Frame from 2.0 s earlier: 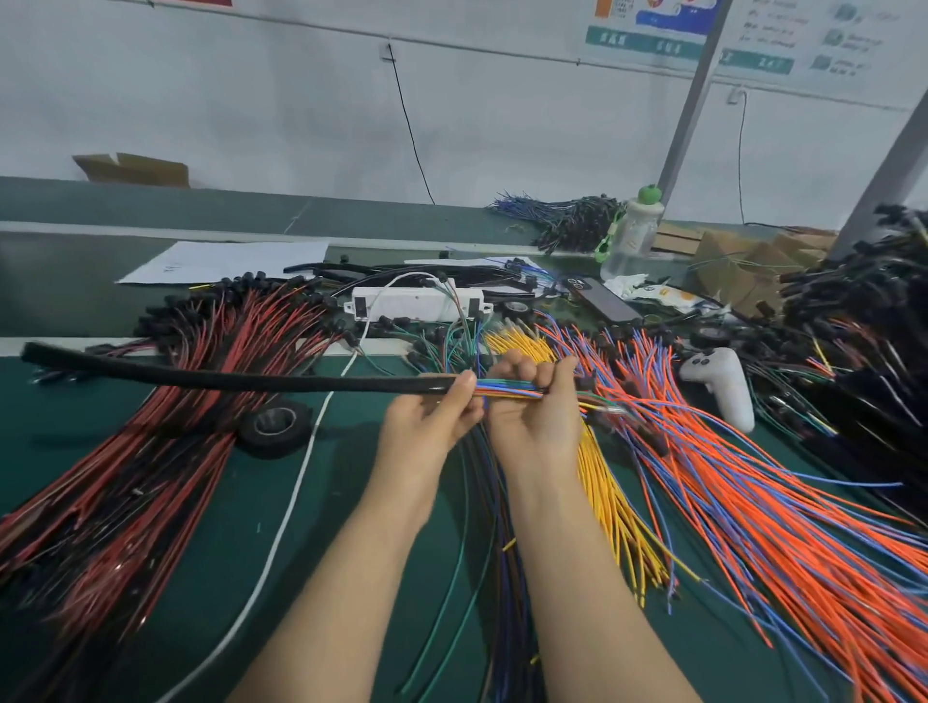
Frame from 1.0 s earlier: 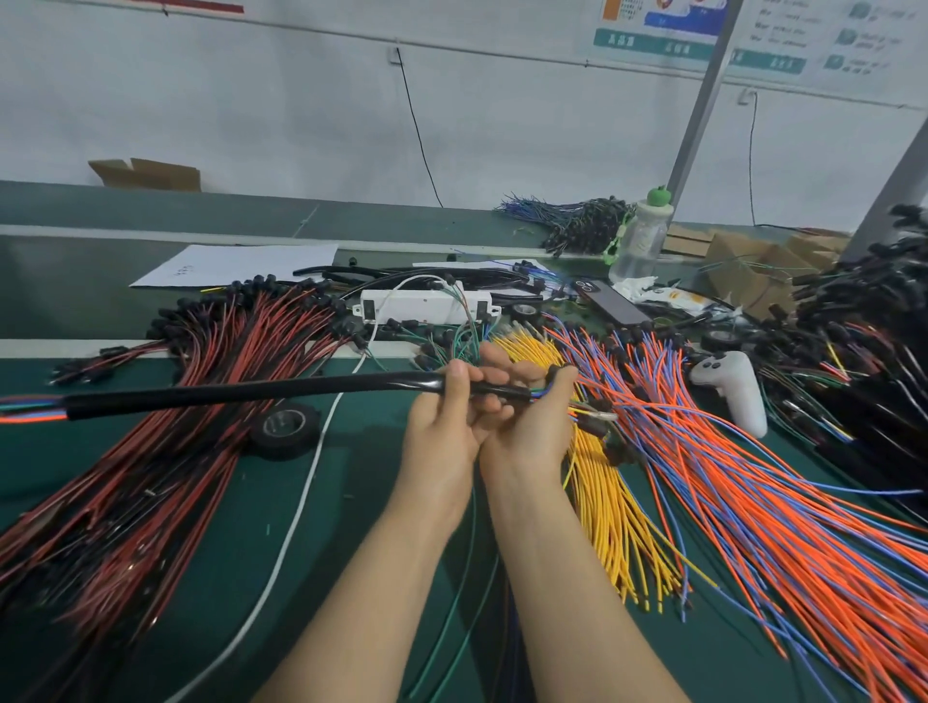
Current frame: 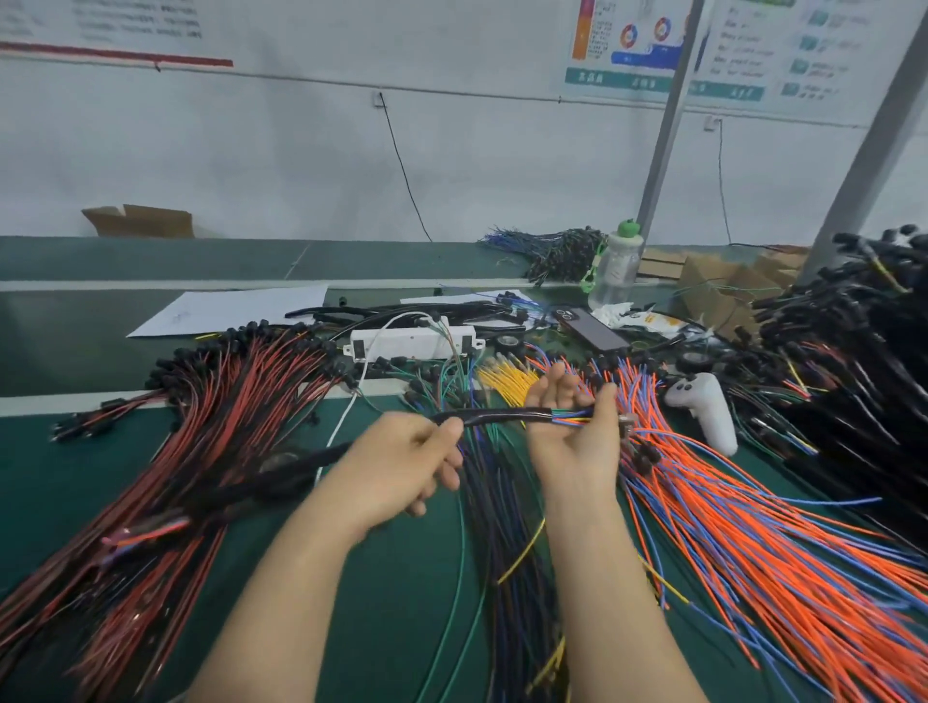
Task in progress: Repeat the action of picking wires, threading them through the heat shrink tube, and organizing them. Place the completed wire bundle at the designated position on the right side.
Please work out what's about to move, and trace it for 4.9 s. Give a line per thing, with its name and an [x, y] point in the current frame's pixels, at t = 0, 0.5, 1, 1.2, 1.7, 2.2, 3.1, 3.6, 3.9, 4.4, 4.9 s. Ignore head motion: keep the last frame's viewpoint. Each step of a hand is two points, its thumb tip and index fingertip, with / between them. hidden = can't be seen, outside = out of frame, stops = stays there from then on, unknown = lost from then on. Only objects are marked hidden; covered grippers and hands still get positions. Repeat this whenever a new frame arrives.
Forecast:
wire harness in black sleeve: [341, 454] [732, 304] outside outside hidden hidden hidden hidden hidden hidden hidden
bunch of multicolored wires: hidden hidden hidden hidden hidden hidden [288, 351] [448, 170] [429, 480] [331, 452] [295, 388]
left hand: [455, 416]/[460, 456] [814, 58]/[848, 79] outside outside [556, 308]/[572, 307] [238, 426]/[245, 427] [283, 291]/[311, 303] [391, 118]/[351, 68] [441, 402]/[457, 404] [327, 318]/[334, 311] [287, 198]/[286, 192]
right hand: [594, 381]/[581, 401] [852, 150]/[799, 166] outside outside [560, 303]/[560, 314] [274, 410]/[283, 398] [282, 347]/[283, 362] [457, 348]/[435, 366] [434, 380]/[427, 411] [374, 391]/[376, 383] [445, 425]/[461, 426]

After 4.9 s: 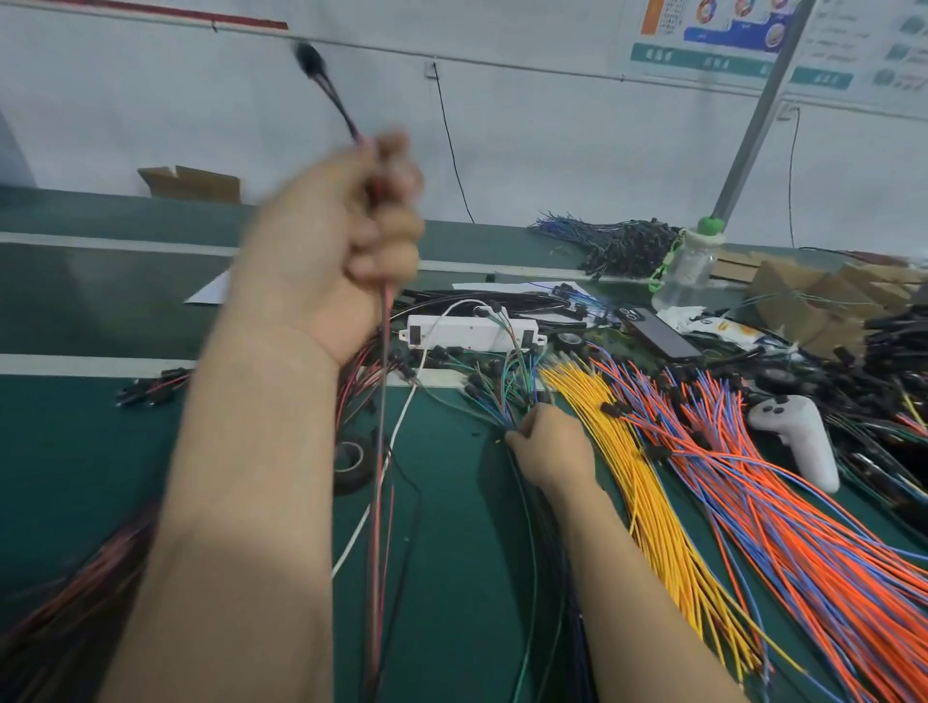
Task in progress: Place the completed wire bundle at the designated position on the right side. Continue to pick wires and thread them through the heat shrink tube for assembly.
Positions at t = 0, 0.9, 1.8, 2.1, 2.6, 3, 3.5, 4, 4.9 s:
bunch of multicolored wires: [383, 391] [380, 505] [591, 442] [504, 471] [481, 518] [477, 533] [480, 531] [479, 527] [481, 544]
left hand: [391, 176]/[396, 169] [386, 438]/[381, 425] [563, 213]/[554, 174] [545, 334]/[551, 354] [511, 431]/[523, 445] [527, 443]/[534, 456] [534, 451]/[524, 447] [515, 438]/[525, 448] [524, 462]/[530, 451]
right hand: [508, 429]/[524, 431] [511, 429]/[526, 440] [558, 369]/[568, 361] [570, 359]/[579, 358] [538, 421]/[534, 423] [532, 423]/[530, 429] [527, 424]/[527, 444] [527, 429]/[525, 439] [534, 448]/[537, 462]

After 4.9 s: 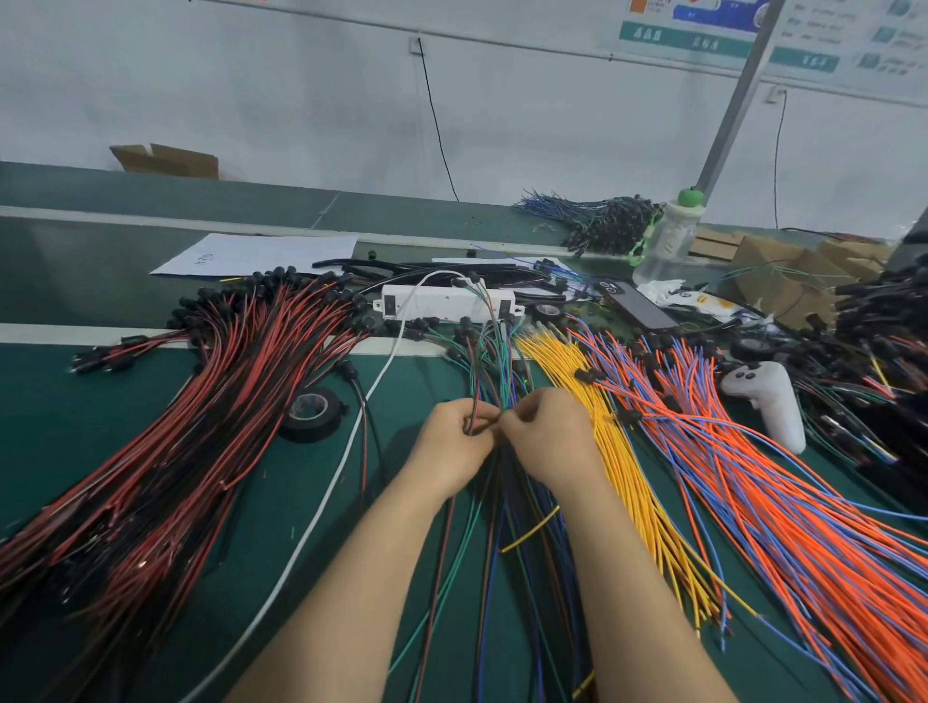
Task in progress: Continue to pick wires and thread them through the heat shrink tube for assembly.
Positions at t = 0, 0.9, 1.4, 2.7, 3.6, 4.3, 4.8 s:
bunch of multicolored wires: [451, 507] [456, 499] [456, 491] [465, 498] [464, 498] [465, 499] [480, 487]
left hand: [495, 426]/[502, 415] [476, 404]/[486, 407] [484, 404]/[489, 403] [504, 430]/[506, 429] [500, 431]/[505, 433] [498, 411]/[502, 423] [502, 371]/[512, 410]
right hand: [505, 410]/[507, 425] [505, 403]/[502, 406] [496, 402]/[494, 412] [514, 383]/[514, 400] [517, 387]/[521, 407] [522, 386]/[521, 396] [508, 383]/[504, 385]

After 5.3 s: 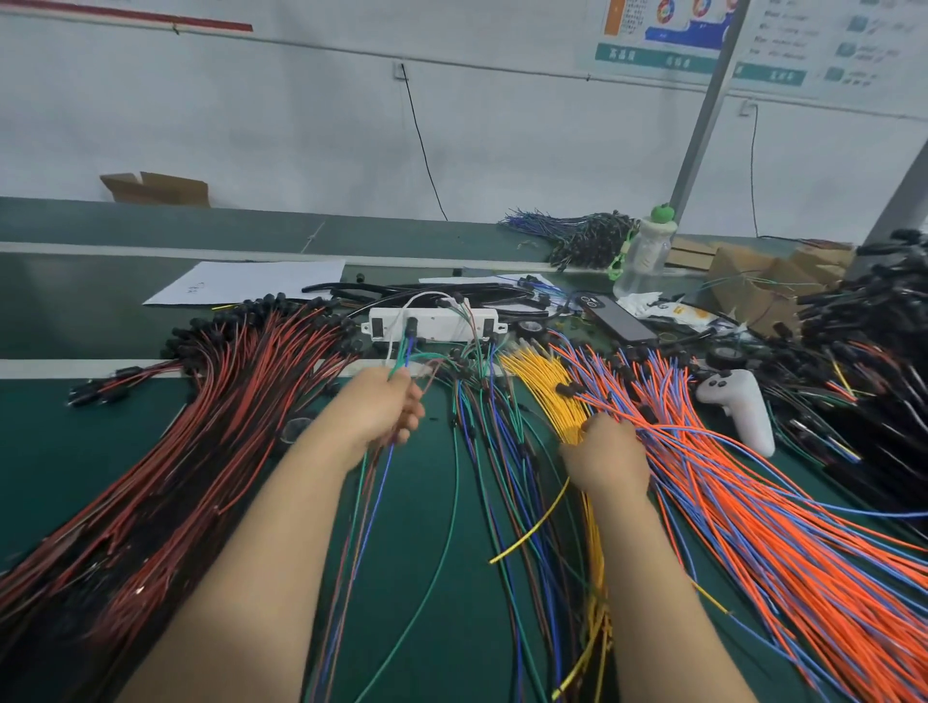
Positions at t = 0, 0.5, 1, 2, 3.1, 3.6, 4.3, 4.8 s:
bunch of multicolored wires: [371, 478] [441, 464] [455, 504] [401, 491] [260, 416] [338, 432] [413, 447] [474, 481]
left hand: [402, 368]/[417, 393] [426, 341]/[451, 350] [445, 399]/[479, 401] [398, 368]/[437, 379] [216, 198]/[209, 203] unknown
right hand: [568, 442]/[590, 434] [554, 384]/[547, 388] [459, 483]/[458, 474] [397, 432]/[397, 450] [348, 470]/[362, 451] [316, 315]/[311, 315] [549, 450]/[557, 445] [475, 338]/[474, 344]

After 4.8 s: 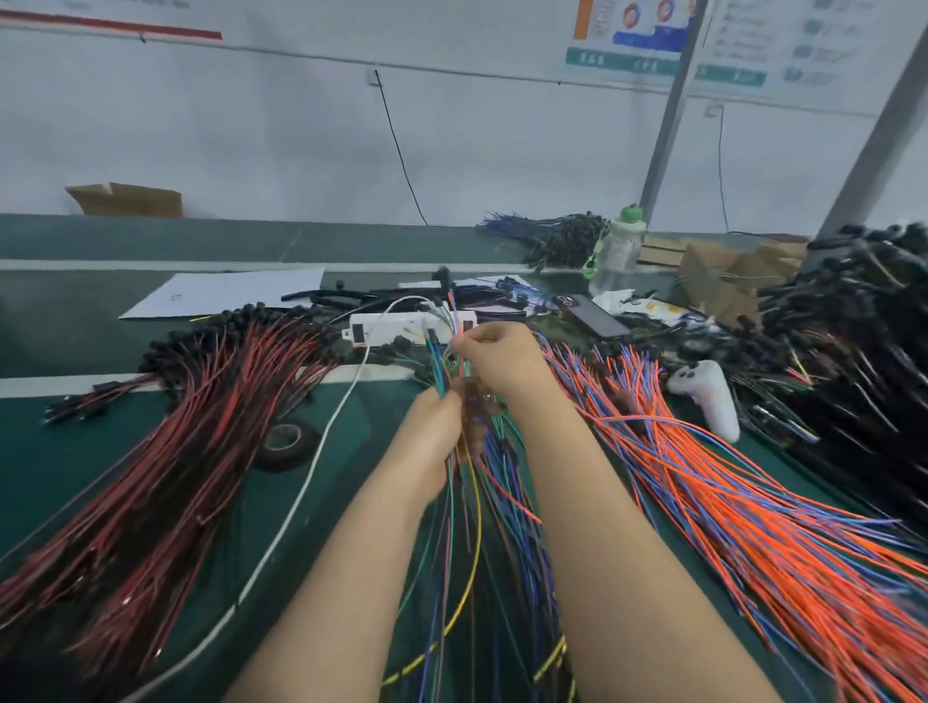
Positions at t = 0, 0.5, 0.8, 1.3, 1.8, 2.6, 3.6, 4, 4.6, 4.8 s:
bunch of multicolored wires: [455, 478] [369, 438] [423, 464] [407, 453] [449, 413] [554, 367] [549, 354] [579, 307] [598, 298] [598, 292]
black heat shrink tube: hidden hidden hidden hidden hidden hidden hidden hidden [421, 292] [432, 247]
left hand: [466, 376]/[486, 389] [387, 294]/[402, 291] [439, 370]/[459, 359] [393, 319]/[411, 318] [466, 293]/[498, 341] [475, 402]/[481, 437] [424, 328]/[434, 345] [445, 278]/[452, 292] [443, 302]/[454, 299] [471, 232]/[487, 214]
right hand: [452, 340]/[451, 346] [555, 438]/[564, 419] [564, 430]/[571, 423] [529, 388]/[544, 402] [487, 268]/[480, 315] [531, 317]/[511, 352] [515, 315]/[499, 328] [562, 279]/[537, 279] [583, 277]/[559, 276] [582, 266]/[554, 264]

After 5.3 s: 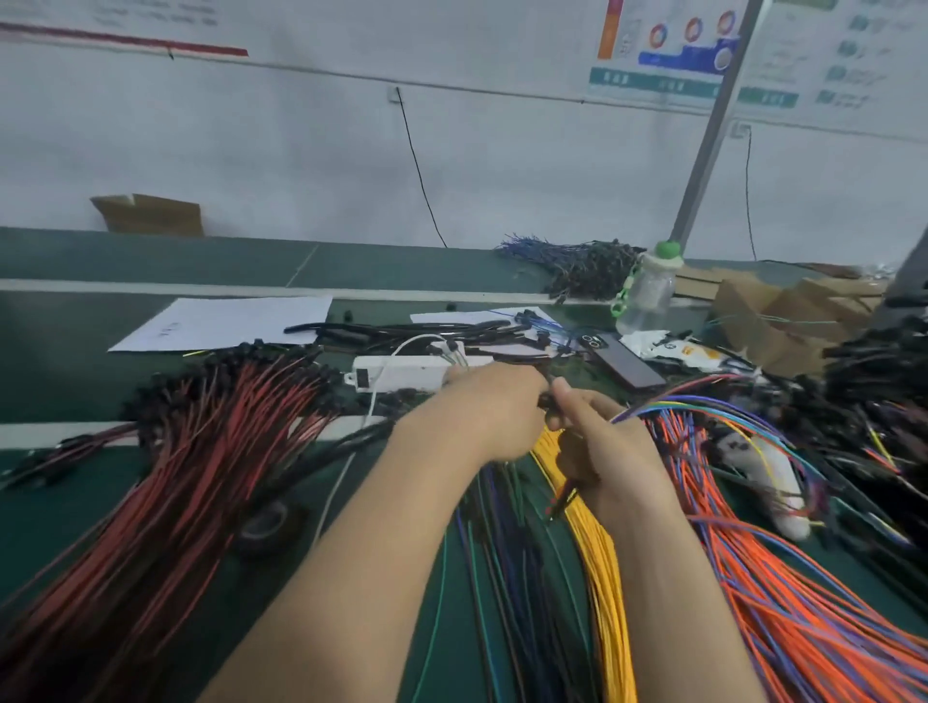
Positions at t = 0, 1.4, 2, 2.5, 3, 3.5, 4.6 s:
bunch of multicolored wires: [674, 404] [654, 559] [681, 564] [687, 568] [693, 573] [691, 562] [705, 565]
black heat shrink tube: [392, 429] [283, 500] [314, 516] [481, 388] [465, 507] [312, 510] [338, 529]
left hand: [526, 394]/[540, 392] [398, 480]/[433, 500] [436, 483]/[461, 509] [514, 512]/[521, 571] [528, 556]/[549, 577] [428, 484]/[456, 500] [484, 506]/[499, 516]
right hand: [557, 379]/[551, 405] [599, 484]/[564, 515] [638, 485]/[612, 514] unknown

